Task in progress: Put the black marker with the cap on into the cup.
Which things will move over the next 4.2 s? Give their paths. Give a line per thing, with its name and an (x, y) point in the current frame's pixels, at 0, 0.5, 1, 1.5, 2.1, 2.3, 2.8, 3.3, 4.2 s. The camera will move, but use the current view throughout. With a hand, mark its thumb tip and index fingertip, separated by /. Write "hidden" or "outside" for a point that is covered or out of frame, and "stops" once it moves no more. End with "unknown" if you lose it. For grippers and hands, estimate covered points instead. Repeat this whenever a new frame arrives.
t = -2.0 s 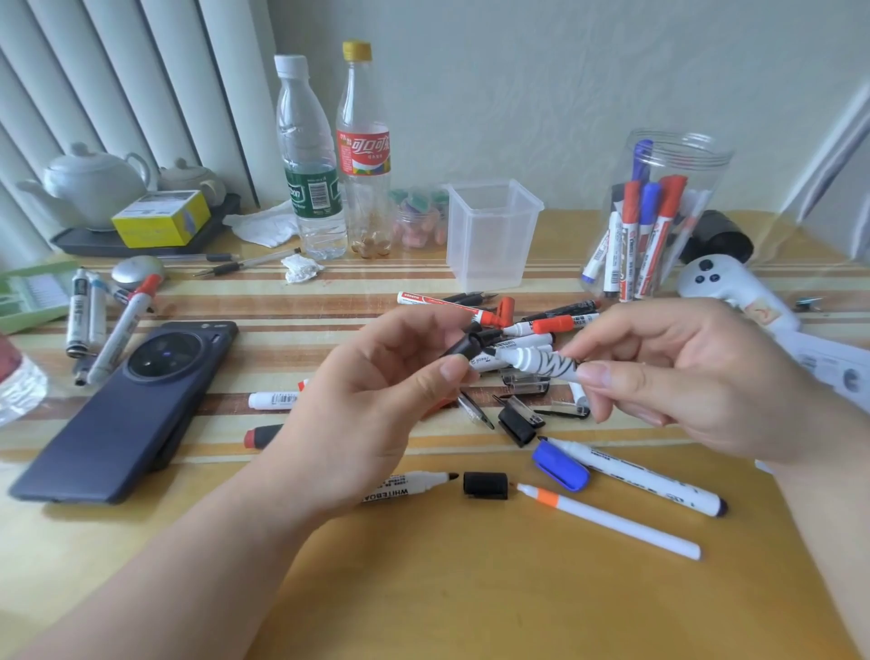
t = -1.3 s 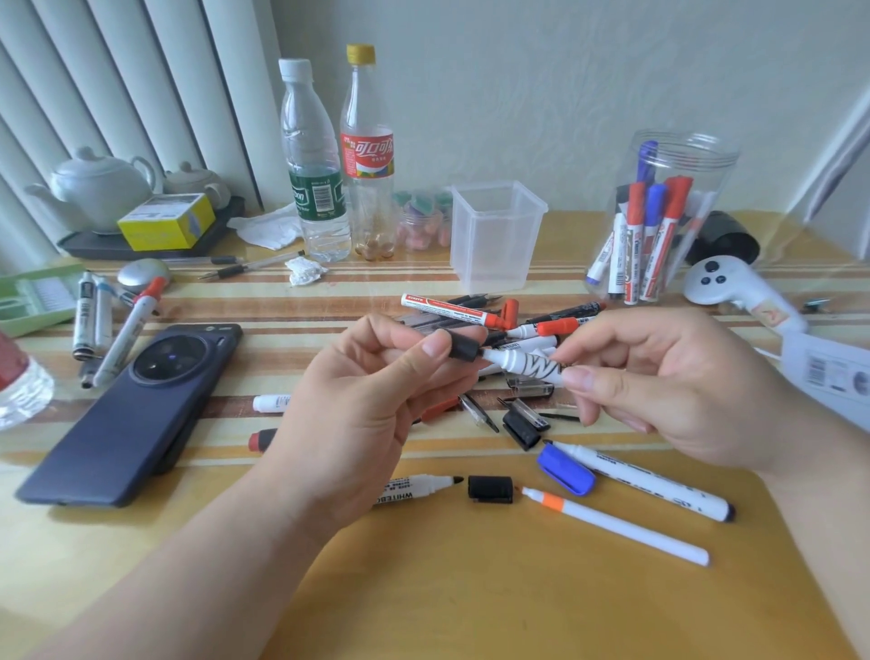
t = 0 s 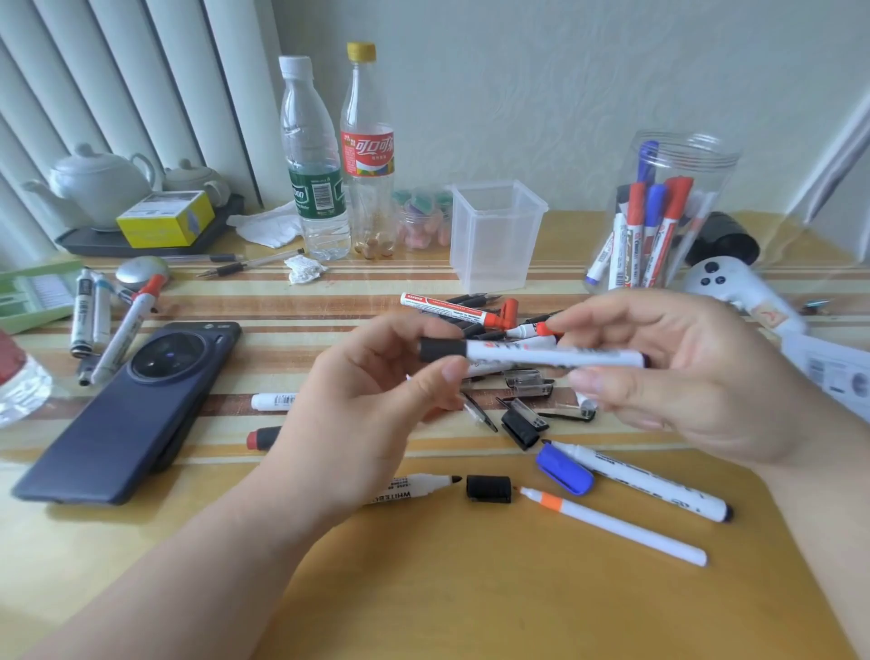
white whiteboard marker with black tip: (544, 357) (506, 324) (586, 269) (741, 103) (689, 201) (671, 235) stops
black marker cap: (442, 350) (418, 332) (521, 334) (705, 170) hidden hidden hidden hidden hidden
white whiteboard marker with black tip: (642, 480) (642, 480) (642, 480) (642, 480) (642, 480) (642, 480) (625, 470) (579, 398) (557, 371)
black marker cap: (488, 489) (488, 489) (488, 489) (488, 489) (488, 489) (488, 489) (488, 489) (488, 489) (443, 339)
left hand: (459, 371)/(459, 349) (437, 333)/(432, 354) (480, 369)/(484, 334) (471, 381)/(494, 374) (440, 345)/(458, 350) (424, 339)/(446, 342) (392, 326)/(414, 324) (502, 509)/(520, 454) (439, 351)/(441, 319)
right hand: (568, 399)/(550, 336) (603, 327)/(582, 334) (624, 232)/(668, 172) (760, 51)/(768, 5) (686, 156)/(699, 131) (567, 396)/(574, 389) (626, 477)/(624, 462) (545, 417)/(544, 407) (568, 355)/(539, 359)

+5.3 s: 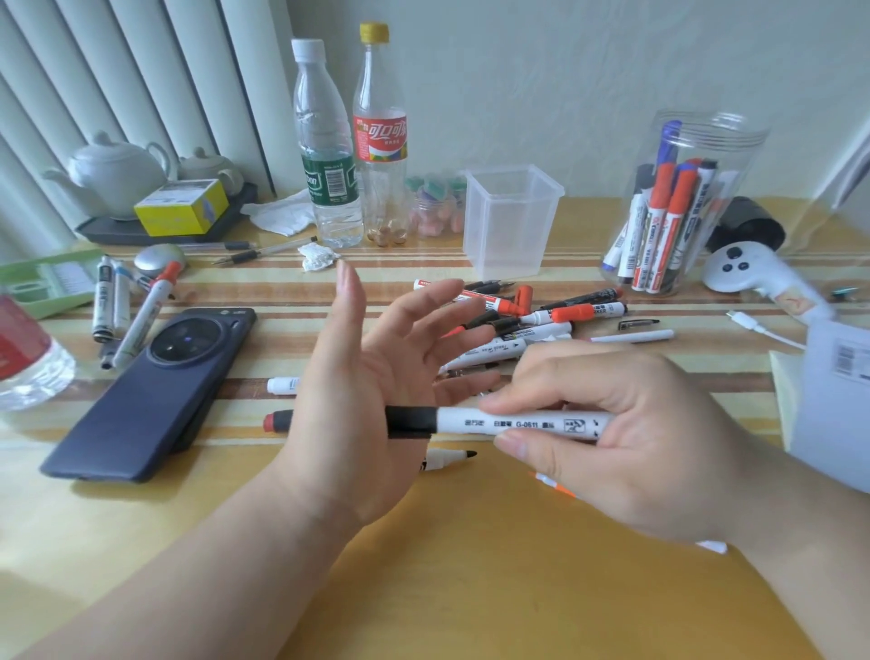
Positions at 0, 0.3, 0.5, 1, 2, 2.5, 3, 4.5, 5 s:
white whiteboard marker with black tip: (523, 423) (523, 427) (532, 413) (552, 312) (725, 167) hidden hidden hidden hidden
black marker cap: (411, 422) (418, 427) (431, 423) (449, 354) hidden hidden hidden hidden hidden
white whiteboard marker with black tip: (443, 459) (443, 459) (443, 459) (443, 459) (443, 459) (443, 459) (443, 459) (442, 419) (435, 424)
black marker cap: (535, 414) (535, 414) (535, 414) (535, 414) (535, 414) (535, 414) (535, 414) (518, 405) (524, 403)
left hand: (350, 269)/(471, 289) (364, 276)/(477, 274) (415, 278)/(491, 299) (501, 356)/(481, 351) (473, 308)/(477, 380) (454, 304)/(483, 355) (268, 246)/(354, 290) (491, 423)/(499, 415) (496, 415)/(498, 418)
right hand: (503, 433)/(479, 412) (492, 431)/(483, 422) (511, 431)/(510, 394) (590, 325)/(591, 284) (762, 87)/(751, 128) (638, 213)/(634, 207) (555, 380)/(574, 391) (510, 419)/(478, 395) (526, 404)/(532, 406)

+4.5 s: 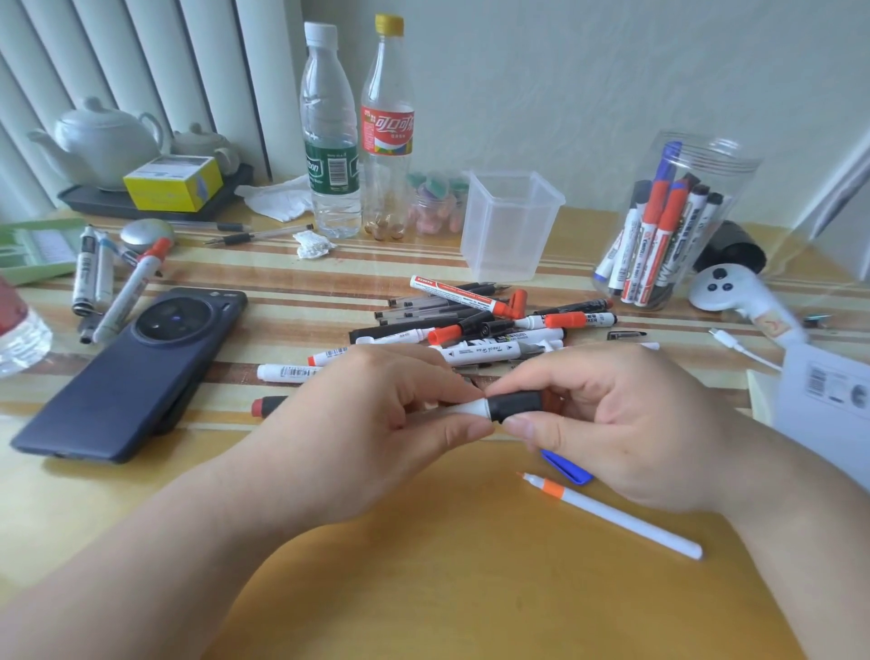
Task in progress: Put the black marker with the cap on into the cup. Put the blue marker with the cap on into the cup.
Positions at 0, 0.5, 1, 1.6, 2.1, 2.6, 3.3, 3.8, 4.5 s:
white whiteboard marker with black tip: (449, 412) (447, 416) (451, 394) (505, 400) (684, 147) (702, 201) (701, 224) stops
black marker cap: (515, 404) (521, 403) (452, 288) (507, 309) (796, 66) (761, 122) (724, 182) stops
white dual-tip blue marker: (483, 352) (483, 352) (483, 352) (483, 352) (483, 352) (483, 352) (476, 348) (499, 268) (427, 306)
left hand: (488, 421)/(495, 414) (494, 413)/(494, 416) (446, 314)/(475, 335) (508, 347)/(505, 363) (480, 330)/(494, 317) (436, 307)/(476, 320) (524, 408)/(472, 457) (512, 370)/(483, 418) (432, 322)/(439, 317)
right hand: (508, 417)/(477, 392) (526, 403)/(531, 406) (556, 307)/(518, 279) (515, 335)/(511, 329) (757, 91)/(818, 34) (722, 127)/(720, 176) (514, 357)/(494, 328) (528, 324)/(542, 277) (603, 332)/(615, 337)

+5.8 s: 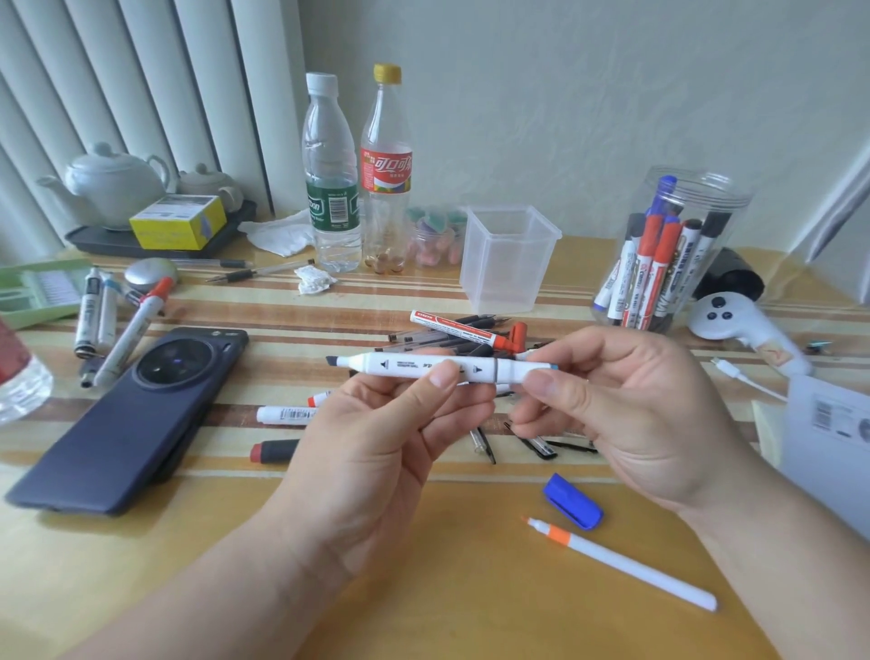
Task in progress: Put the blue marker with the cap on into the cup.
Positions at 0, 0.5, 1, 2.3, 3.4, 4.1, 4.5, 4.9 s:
white dual-tip blue marker: (438, 367) (430, 366) (321, 317) (522, 501) (428, 447) (378, 340) (366, 323) (359, 343)
white cap with blue end: (533, 372) (525, 388) (394, 360) hidden hidden hidden hidden hidden
plain white cap: (422, 396) (422, 396) (422, 396) (422, 396) (422, 396) (422, 396) (422, 396) (454, 381)
left hand: (467, 369)/(477, 360) (450, 372)/(467, 368) (334, 307)/(357, 311) (546, 515)/(534, 502) (468, 450)/(434, 449) (390, 343)/(387, 365) (378, 328)/(381, 360) (385, 343)/(387, 360)
right hand: (534, 391)/(520, 370) (520, 397)/(518, 391) (578, 333)/(572, 345) (551, 401)/(541, 388) (537, 399)/(523, 385) (554, 385)/(540, 380) (436, 433)/(407, 403) (414, 395)/(413, 406)

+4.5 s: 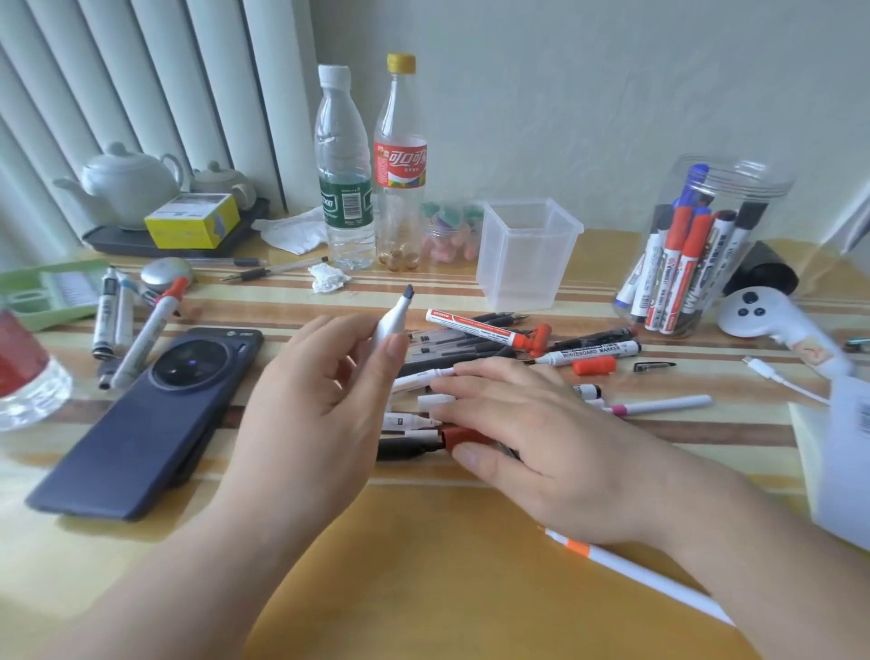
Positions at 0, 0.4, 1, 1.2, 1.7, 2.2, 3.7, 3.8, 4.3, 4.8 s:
white dual-tip blue marker: (386, 327) (383, 347) (393, 395) (435, 398) (479, 435) (465, 431) (465, 418) (467, 419) (463, 425) (471, 437)
white cap with blue end: hidden hidden (402, 478) (398, 496) hidden hidden hidden hidden hidden hidden
plain white cap: (434, 401) (470, 385) (530, 359) (537, 364) (566, 377) (570, 384) (573, 378) (579, 374) (557, 376) (545, 413)
left hand: (397, 330)/(400, 363) (403, 345)/(406, 363) (391, 328)/(432, 343) (457, 369)/(473, 388) (504, 446)/(519, 411) (511, 434)/(517, 399) (509, 418)/(512, 387) (511, 419)/(513, 388) (515, 422)/(518, 394) (521, 434)/(532, 414)
right hand: (457, 438)/(425, 406) (432, 397)/(431, 409) (544, 360)/(524, 345) (569, 372)/(538, 327) (582, 382)/(562, 360) (586, 404)/(571, 337) (574, 400)/(560, 341) (572, 392)/(558, 326) (552, 389)/(556, 361) (558, 432)/(552, 400)

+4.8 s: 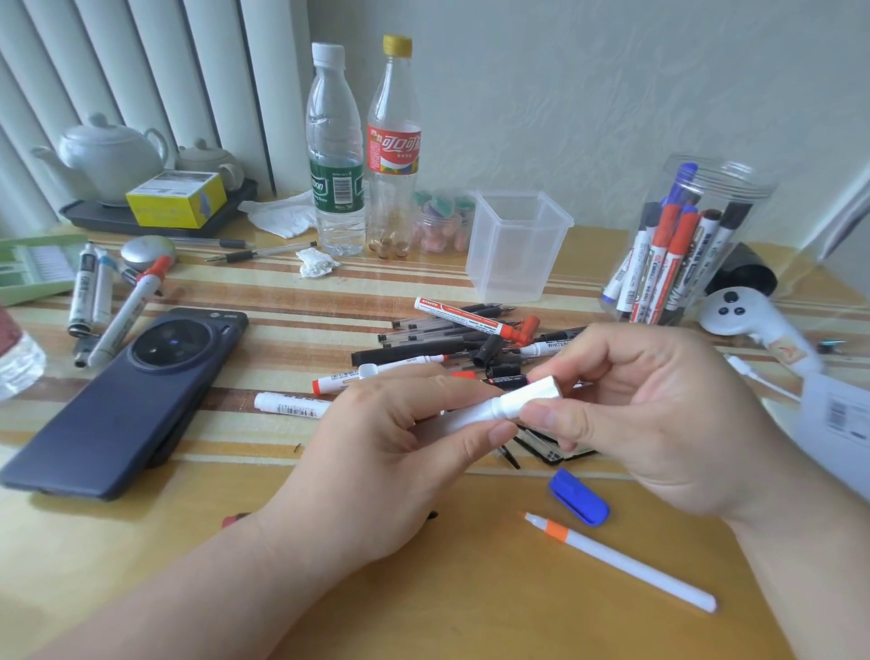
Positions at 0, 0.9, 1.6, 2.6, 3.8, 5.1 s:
white dual-tip blue marker: (455, 420) (448, 472) (418, 470) (418, 470) (455, 401) (562, 311)
white cap with blue end: hidden hidden (340, 463) hidden hidden (488, 376)
plain white cap: (529, 397) (651, 434) (637, 450) stops
white cap with blue end: (367, 372) (367, 372) (367, 372) (490, 379) (563, 378) (621, 247)
left hand: (504, 420)/(516, 400) (478, 472)/(491, 456) (319, 367)/(353, 347) (469, 401)/(461, 352) (478, 410)/(487, 407) (478, 343)/(492, 311)
right hand: (541, 417)/(536, 387) (632, 450)/(625, 435) (666, 456)/(638, 406) (490, 397)/(486, 375) (575, 382)/(562, 370) (596, 273)/(604, 244)

